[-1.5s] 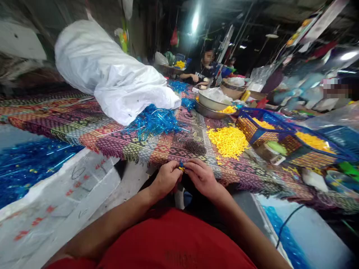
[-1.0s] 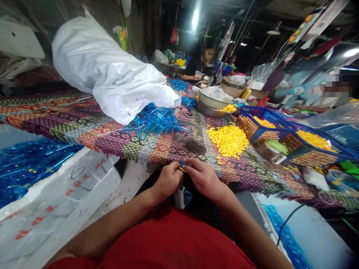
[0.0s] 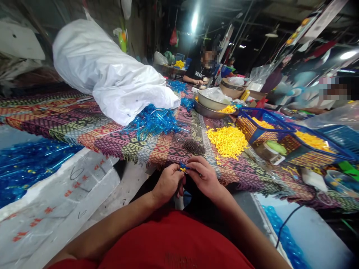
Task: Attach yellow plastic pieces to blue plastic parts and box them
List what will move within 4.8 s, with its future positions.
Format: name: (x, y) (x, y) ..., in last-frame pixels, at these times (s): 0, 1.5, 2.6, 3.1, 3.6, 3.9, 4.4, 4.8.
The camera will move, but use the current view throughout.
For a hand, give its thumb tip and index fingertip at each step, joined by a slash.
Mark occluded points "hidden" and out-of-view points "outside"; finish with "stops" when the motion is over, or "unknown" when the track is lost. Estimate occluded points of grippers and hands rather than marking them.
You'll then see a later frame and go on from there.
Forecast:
blue plastic part with yellow piece: (183, 169) (183, 170) (181, 176) (176, 164) (173, 164) (172, 181) (175, 181) (174, 182)
right hand: (189, 170)/(185, 169) (190, 170)/(186, 166) (190, 171)/(183, 170) (180, 170)/(177, 171) (176, 171)/(173, 170) (201, 168)/(196, 164) (224, 165)/(221, 164) (221, 164)/(218, 164)

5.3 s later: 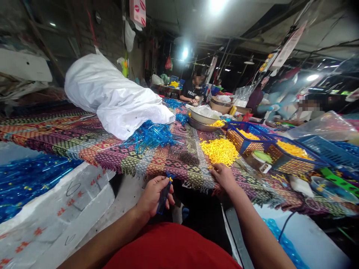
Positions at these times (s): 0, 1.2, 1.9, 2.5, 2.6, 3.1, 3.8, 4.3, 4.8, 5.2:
blue plastic part with yellow piece: (164, 194) (140, 180) (133, 185) (144, 175) (148, 175) (164, 177) (166, 178) (165, 176) (165, 177) (168, 173)
translucent blue plastic half shell: hidden hidden (158, 158) (159, 168) (161, 170) (172, 175) (173, 175) (168, 174) (166, 177) (169, 173)
left hand: (171, 178)/(169, 185) (145, 164)/(147, 172) (136, 169)/(138, 176) (146, 167)/(148, 162) (151, 167)/(153, 161) (168, 173)/(170, 164) (171, 173)/(174, 165) (169, 173)/(173, 172) (164, 172)/(170, 166) (166, 174)/(169, 172)
right hand: (211, 169)/(211, 167) (178, 142)/(176, 141) (165, 162)/(166, 159) (158, 160)/(157, 155) (161, 163)/(160, 158) (173, 168)/(172, 161) (173, 170)/(172, 171) (170, 171)/(170, 172) (166, 170)/(169, 174) (167, 167)/(169, 171)

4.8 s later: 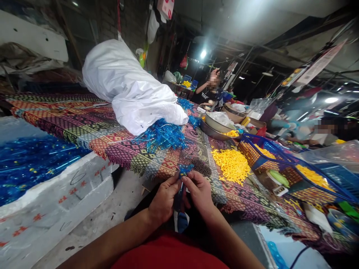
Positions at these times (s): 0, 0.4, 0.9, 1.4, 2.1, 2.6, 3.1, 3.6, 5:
blue plastic part with yellow piece: (181, 187) (185, 182) (186, 180) (178, 178) (177, 172) (186, 180) (192, 187) (187, 196) (188, 181)
translucent blue plastic half shell: (182, 186) (186, 182) (186, 180) (179, 178) (177, 172) (186, 180) (192, 187) (188, 194) (188, 181)
left hand: (182, 181)/(187, 174) (183, 184)/(185, 181) (185, 193)/(183, 200) (185, 178)/(186, 174) (186, 173)/(184, 168) (191, 190)/(191, 182) (193, 200)/(195, 195) (192, 208)/(194, 209) (191, 186)/(190, 176)
right hand: (183, 179)/(186, 184) (186, 176)/(186, 181) (184, 176)/(184, 180) (178, 185)/(177, 187) (178, 192)/(180, 202) (188, 203)/(188, 179) (182, 194)/(182, 181) (194, 199)/(186, 185) (194, 188)/(189, 179)

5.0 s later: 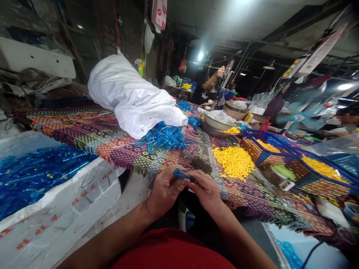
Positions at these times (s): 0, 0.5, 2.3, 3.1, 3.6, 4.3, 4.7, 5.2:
blue plastic part with yellow piece: (183, 176) (192, 184) hidden hidden hidden hidden hidden hidden
translucent blue plastic half shell: (183, 176) (192, 184) hidden hidden hidden hidden hidden hidden
left hand: (185, 180)/(184, 171) (188, 188)/(190, 185) (65, 148)/(66, 151) (140, 146)/(144, 144) (150, 152)/(153, 152) (149, 142)/(150, 142) (154, 156)/(152, 158) (149, 153)/(150, 155)
right hand: (189, 183)/(184, 175) (191, 185)/(186, 179) (201, 176)/(199, 169) (196, 176)/(196, 173) (197, 175)/(196, 173) stops

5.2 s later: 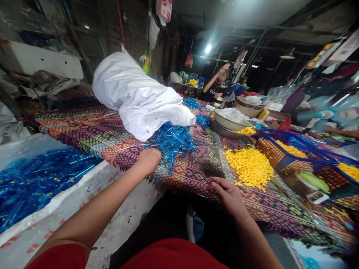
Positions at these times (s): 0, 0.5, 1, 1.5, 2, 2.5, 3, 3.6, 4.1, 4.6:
bunch of blue plastic parts: hidden hidden hidden hidden hidden (167, 153) (165, 152) (162, 157) (170, 161) (179, 162)
left hand: (155, 157)/(156, 159) (178, 159)/(177, 157) (181, 158)/(179, 153) (174, 163)/(171, 149) (168, 161)/(168, 148) (173, 159)/(173, 158) (171, 154)/(171, 152) (168, 155)/(167, 154) (178, 161)/(176, 160) (186, 167)/(186, 159)
right hand: (212, 184)/(209, 179) (212, 184)/(209, 180) (214, 184)/(209, 180) (199, 166)/(195, 164) (187, 153)/(180, 149) (187, 143)/(184, 135) (188, 150)/(184, 146) (190, 163)/(192, 158) (189, 164)/(191, 154) (185, 172)/(183, 157)

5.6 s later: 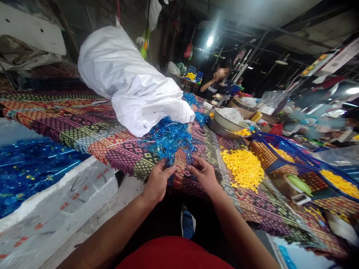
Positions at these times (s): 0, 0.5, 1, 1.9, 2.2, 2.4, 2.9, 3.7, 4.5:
bunch of blue plastic parts: (170, 166) (161, 164) (161, 165) (159, 166) (159, 164) (160, 163) (161, 166) (171, 165) (165, 164)
left hand: (177, 167)/(176, 164) (167, 160)/(164, 160) (167, 161)/(164, 163) (165, 162)/(162, 163) (165, 161)/(163, 163) (166, 161)/(165, 163) (166, 161)/(164, 164) (180, 169)/(176, 168) (174, 166)/(171, 163)
right hand: (190, 167)/(190, 158) (189, 147)/(187, 143) (190, 151)/(190, 144) (187, 157)/(182, 151) (196, 144)/(192, 136) (195, 148)/(191, 138) (205, 142)/(203, 138) (187, 149)/(186, 155) (194, 153)/(191, 147)

